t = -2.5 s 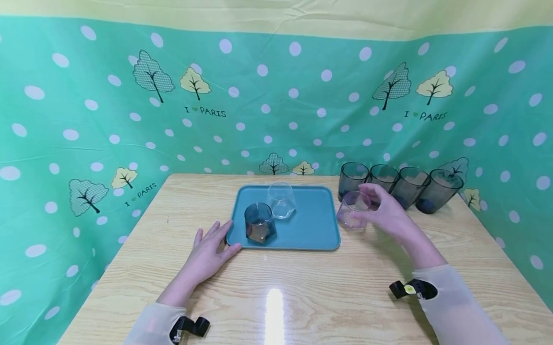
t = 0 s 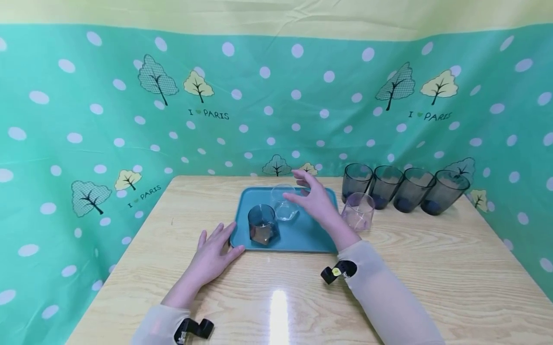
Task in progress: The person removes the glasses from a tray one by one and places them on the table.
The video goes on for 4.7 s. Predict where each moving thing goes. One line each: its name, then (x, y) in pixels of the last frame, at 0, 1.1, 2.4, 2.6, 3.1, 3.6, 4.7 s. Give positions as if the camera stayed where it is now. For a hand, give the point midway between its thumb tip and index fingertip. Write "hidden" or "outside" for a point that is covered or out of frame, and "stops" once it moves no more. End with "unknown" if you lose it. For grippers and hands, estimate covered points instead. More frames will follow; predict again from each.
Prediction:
clear faceted glass: (284, 203) (285, 203) (285, 203) (285, 203) (285, 203) (287, 199) (310, 194)
right hand: (284, 182) (280, 194) (279, 196) (279, 195) (280, 196) (282, 193) (307, 188)

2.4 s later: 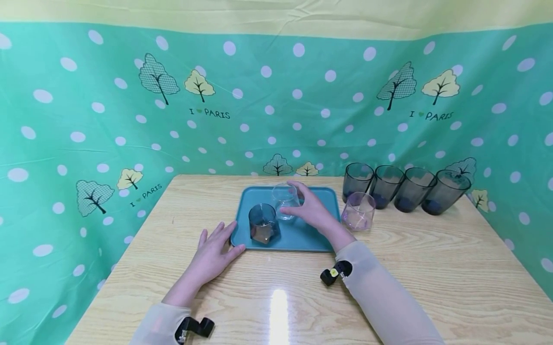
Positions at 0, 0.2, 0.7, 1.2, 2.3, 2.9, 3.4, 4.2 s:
clear faceted glass: (286, 202) (286, 202) (286, 203) (288, 199) (310, 194) (345, 197) (366, 196) (393, 193)
right hand: (280, 195) (280, 195) (281, 195) (283, 192) (308, 187) (344, 191) (368, 191) (396, 186)

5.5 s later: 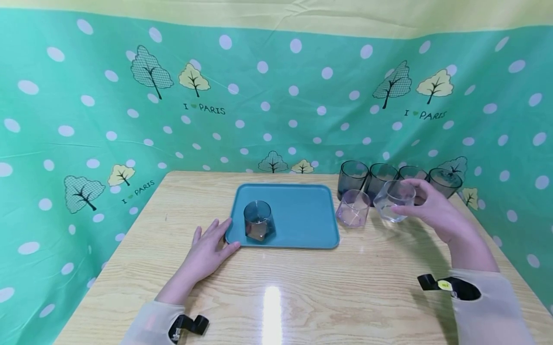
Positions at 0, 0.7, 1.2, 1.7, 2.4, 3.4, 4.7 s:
clear faceted glass: (394, 201) (390, 207) stops
right hand: (397, 194) (392, 201) (391, 203) (389, 204) (389, 205) (389, 204) (378, 174)

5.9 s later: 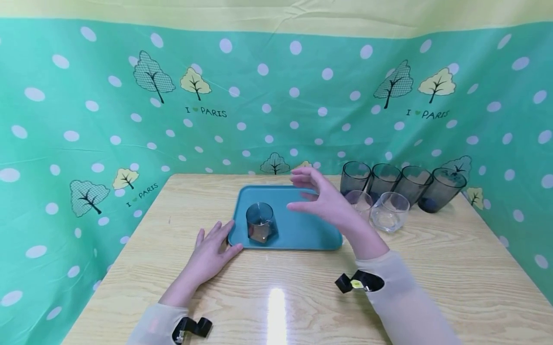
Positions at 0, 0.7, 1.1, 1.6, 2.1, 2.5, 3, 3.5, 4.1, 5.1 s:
short smoky gray faceted glass: (261, 222) (261, 222) (261, 222) (261, 222) (261, 221) (261, 221) (261, 221) (261, 221) (262, 221) (267, 210)
right hand: (286, 189) (264, 202) (260, 210) (258, 214) (258, 216) (258, 217) (257, 217) (257, 218) (258, 218) (264, 205)

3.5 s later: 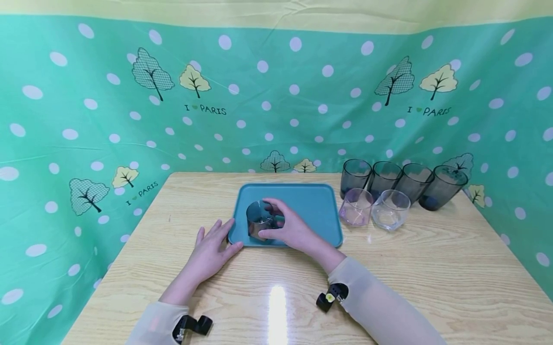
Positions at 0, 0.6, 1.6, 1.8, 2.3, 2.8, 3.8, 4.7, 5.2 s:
short smoky gray faceted glass: (261, 219) (262, 220) (267, 208) (268, 205) (273, 199) (279, 194) (303, 187) (350, 185) (383, 182)
right hand: (257, 216) (258, 216) (264, 204) (266, 201) (270, 194) (277, 188) (303, 182) (354, 178) (387, 176)

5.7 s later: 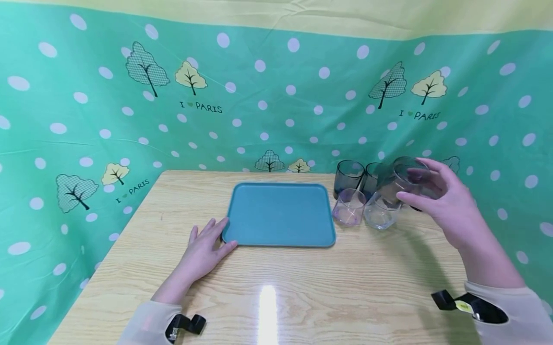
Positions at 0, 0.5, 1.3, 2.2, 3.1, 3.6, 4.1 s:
short smoky gray faceted glass: (404, 182) (424, 188) (430, 200) (422, 211) (418, 214) stops
right hand: (408, 177) (432, 183) (437, 196) (427, 207) (422, 210) stops

